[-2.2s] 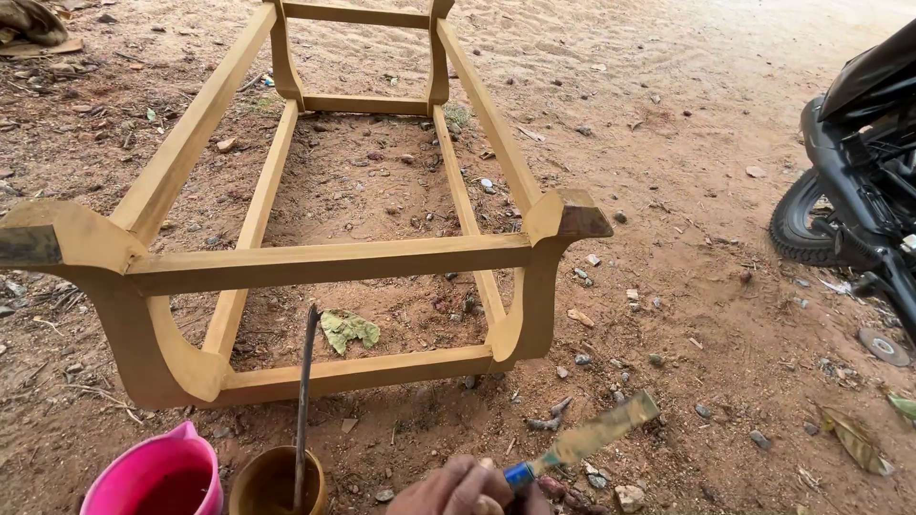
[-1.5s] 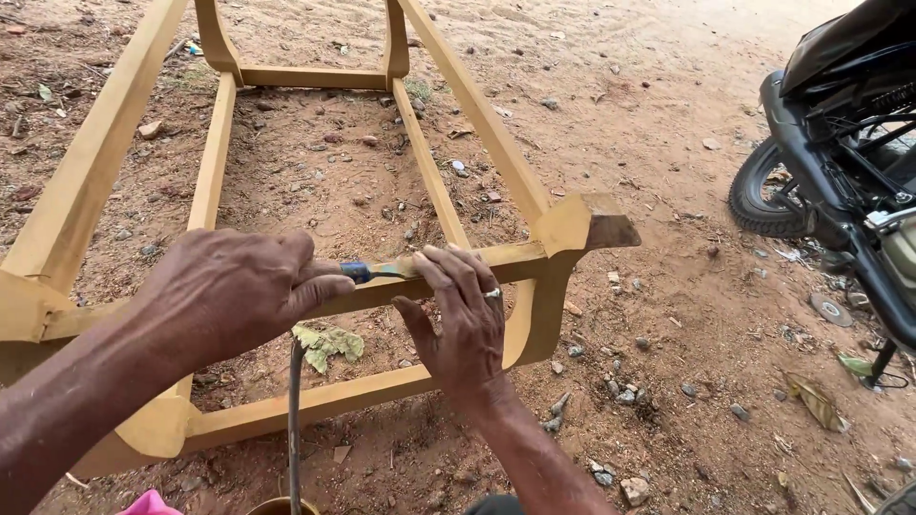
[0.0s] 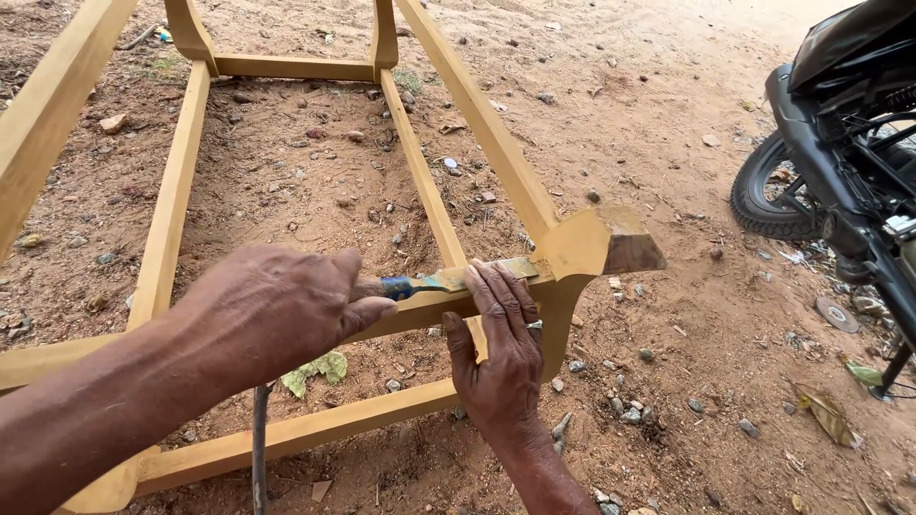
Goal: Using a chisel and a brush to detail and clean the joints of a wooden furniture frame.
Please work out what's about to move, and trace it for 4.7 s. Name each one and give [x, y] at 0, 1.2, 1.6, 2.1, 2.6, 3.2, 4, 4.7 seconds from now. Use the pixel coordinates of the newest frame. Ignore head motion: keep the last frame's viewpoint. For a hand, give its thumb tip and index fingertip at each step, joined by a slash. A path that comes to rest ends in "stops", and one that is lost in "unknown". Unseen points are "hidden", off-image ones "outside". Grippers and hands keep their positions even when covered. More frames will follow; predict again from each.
chisel with wooden handle and blue collar: [409, 286] [378, 328] [366, 302] [427, 266] [438, 269] [383, 326] [448, 284] [265, 296]
left hand: [386, 313]/[327, 310] [344, 373]/[290, 371] [328, 326]/[269, 330] [393, 290]/[345, 287] [392, 290]/[358, 321] [339, 373]/[310, 364] [420, 312]/[368, 302] [242, 345]/[247, 381]
right hand: [450, 315]/[473, 272] [422, 361]/[454, 294] [421, 340]/[448, 284] [473, 311]/[501, 264] [466, 317]/[502, 262] [427, 358]/[455, 300] [480, 321]/[513, 273] [489, 313]/[534, 249]

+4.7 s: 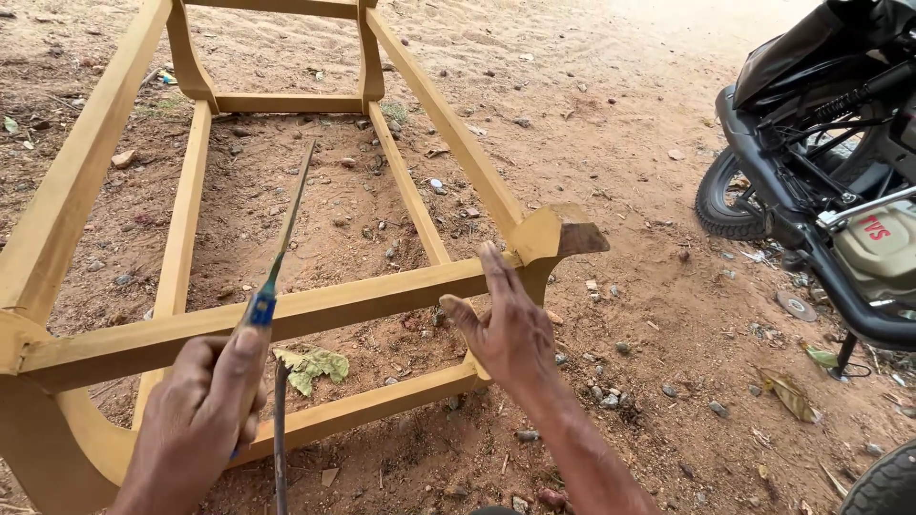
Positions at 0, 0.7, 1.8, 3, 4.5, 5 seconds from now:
chisel with wooden handle and blue collar: [268, 290] [309, 371] [378, 324] [416, 264] [402, 277] [420, 270]
left hand: [251, 327]/[254, 364] [283, 411]/[279, 420] [352, 373]/[339, 345] [391, 288]/[361, 282] [379, 306]/[340, 292] [397, 297]/[365, 280]
right hand: [457, 298]/[496, 247] [440, 305]/[500, 247] [392, 365]/[432, 291] [430, 298]/[473, 258] [413, 314]/[450, 271] [429, 309]/[467, 266]

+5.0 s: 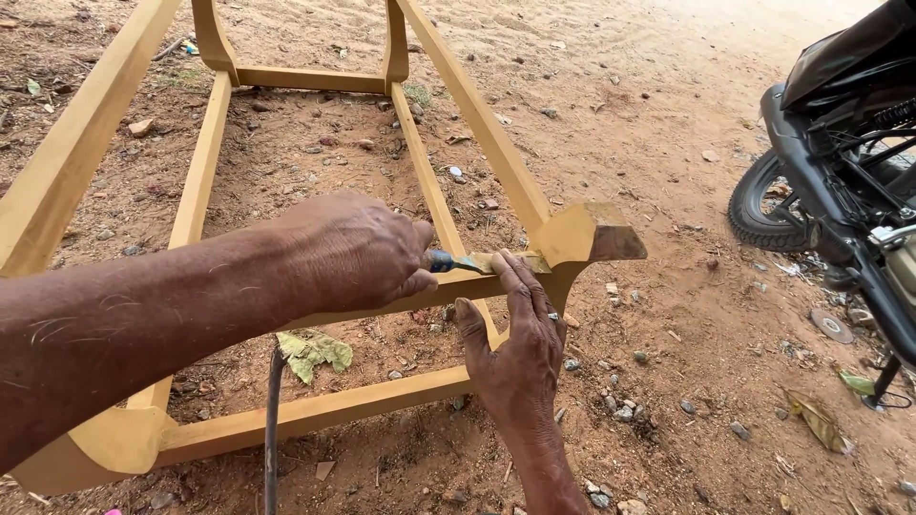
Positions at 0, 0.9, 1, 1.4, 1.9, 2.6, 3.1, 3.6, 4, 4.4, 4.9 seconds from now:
chisel with wooden handle and blue collar: [454, 262] [432, 273] [438, 265] [455, 253] [458, 256] [440, 252] [457, 250] [452, 238] [434, 220] [441, 251] [463, 244]
left hand: [429, 290]/[395, 268] [404, 299]/[363, 289] [410, 289]/[366, 277] [434, 274]/[394, 261] [440, 277]/[405, 259] [411, 272]/[367, 272] [437, 269]/[400, 255] [434, 253]/[406, 233] [403, 235]/[370, 238] [417, 269]/[384, 258] [444, 263]/[417, 241]
right hand: [459, 304]/[502, 261] [479, 344]/[510, 299] [466, 320]/[509, 269] [464, 290]/[501, 252] [464, 296]/[506, 255] [504, 359]/[534, 317] [457, 287]/[492, 245] [455, 287]/[490, 243] [492, 353]/[517, 309] [467, 315]/[510, 261] [482, 298]/[515, 256]

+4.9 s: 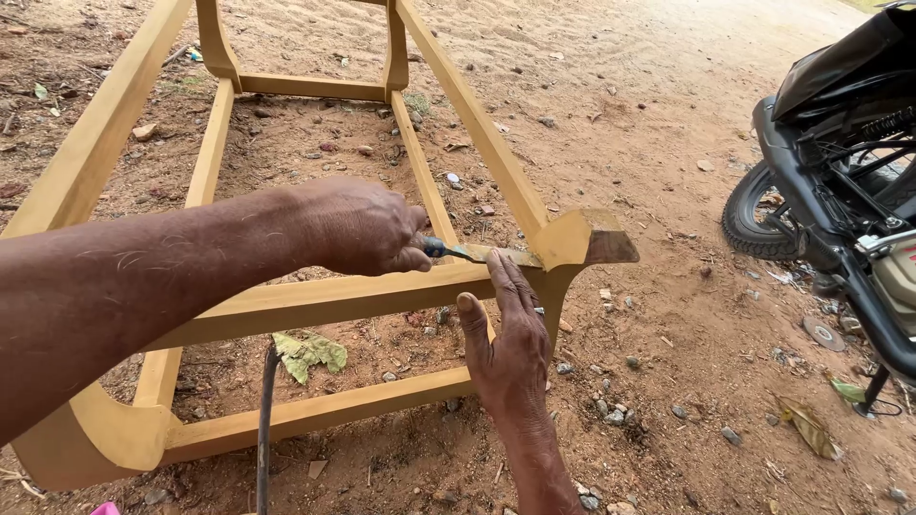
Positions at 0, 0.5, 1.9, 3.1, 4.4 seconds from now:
chisel with wooden handle and blue collar: [447, 250] [434, 244] [575, 257] [545, 168] [601, 201]
wooden furniture frame: [299, 203] [299, 203] [299, 203] [278, 217] [257, 217]
left hand: [427, 269]/[402, 247] [414, 265]/[384, 243] [120, 441]/[67, 411] [40, 392]/outside [70, 388]/outside
right hand: [463, 304]/[499, 261] [609, 200]/[611, 186] [528, 275]/[522, 269] [512, 201]/[510, 197] [530, 245]/[517, 235]

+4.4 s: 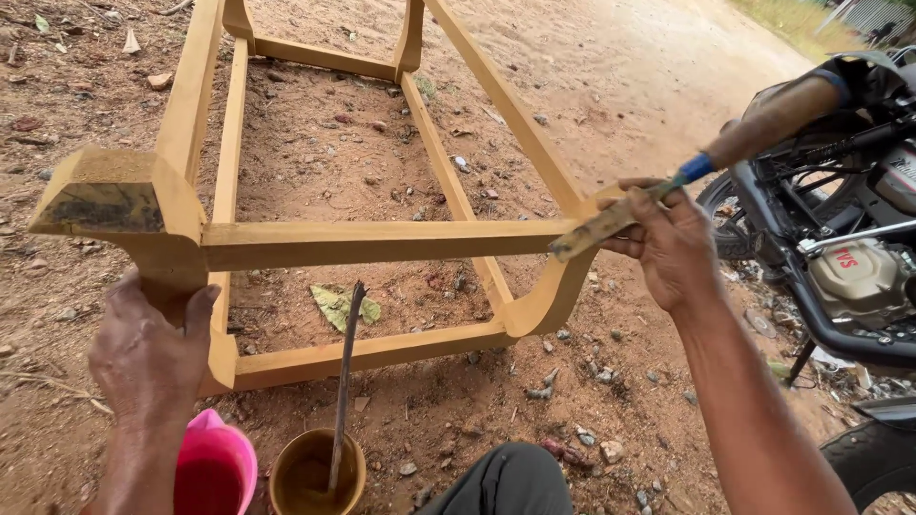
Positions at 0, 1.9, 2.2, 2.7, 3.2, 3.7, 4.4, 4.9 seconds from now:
chisel with wooden handle and blue collar: [687, 175] [578, 446] [590, 459] [602, 467] [621, 489] outside outside outside
wooden furniture frame: [348, 172] [382, 180] [388, 191] stops
brown mug with a stirring stick: [318, 475] [318, 475] [318, 475] [327, 455] [372, 466] [1, 489] outside outside
left hand: [219, 294]/[147, 278] [614, 296]/[586, 255] [356, 469]/[334, 470] [293, 471]/[295, 487] [322, 490]/[315, 496] outside outside outside
right hand: [624, 205]/[612, 197] [562, 452]/[557, 455] [566, 455]/[559, 455] [582, 464]/[572, 457] [596, 486]/[585, 482] outside [565, 498]/[558, 471] outside/[528, 473]

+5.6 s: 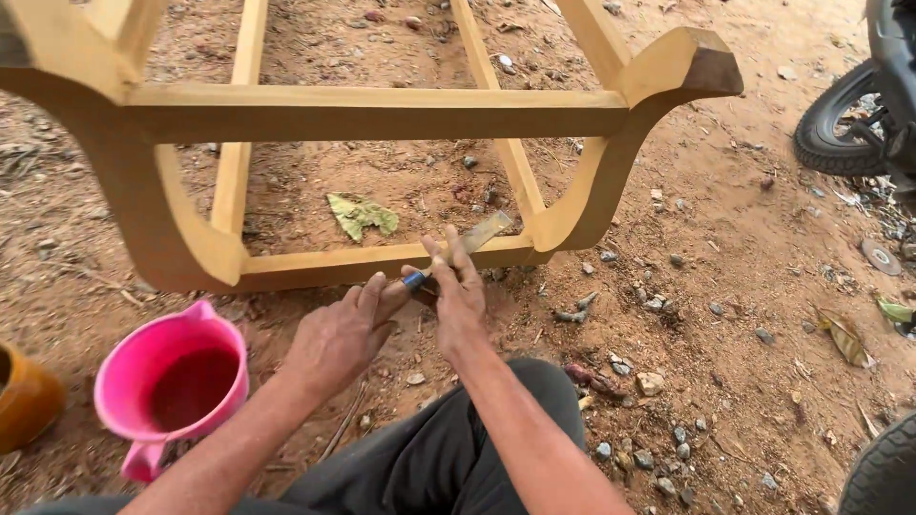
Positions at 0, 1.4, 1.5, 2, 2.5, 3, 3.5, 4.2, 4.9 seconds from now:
chisel with wooden handle and blue collar: [422, 273] [447, 243] [452, 242] [468, 242] [474, 256] [464, 263] [443, 268] [420, 308] [378, 343]
wooden furniture frame: [369, 86] [369, 86] [369, 86] [369, 86] [369, 86] [391, 118] [394, 115] [459, 121] [459, 121]
small pale stone: [650, 383] [650, 383] [650, 383] [650, 383] [650, 383] [650, 383] [650, 383] [650, 383] [692, 387]
left hand: [395, 327]/[372, 278] [422, 255]/[401, 248] [430, 254]/[410, 249] [446, 252]/[425, 249] [452, 265]/[423, 271] [346, 283]/[328, 263] [325, 278]/[306, 262] [420, 339]/[393, 325] [397, 346]/[363, 359]
right hand: [434, 263]/[449, 228] [491, 243]/[482, 249] [494, 244]/[485, 248] [507, 242]/[495, 246] [501, 245]/[492, 245] [494, 248]/[487, 247] [471, 247]/[461, 248] [448, 270]/[434, 272] [682, 386]/[693, 372]

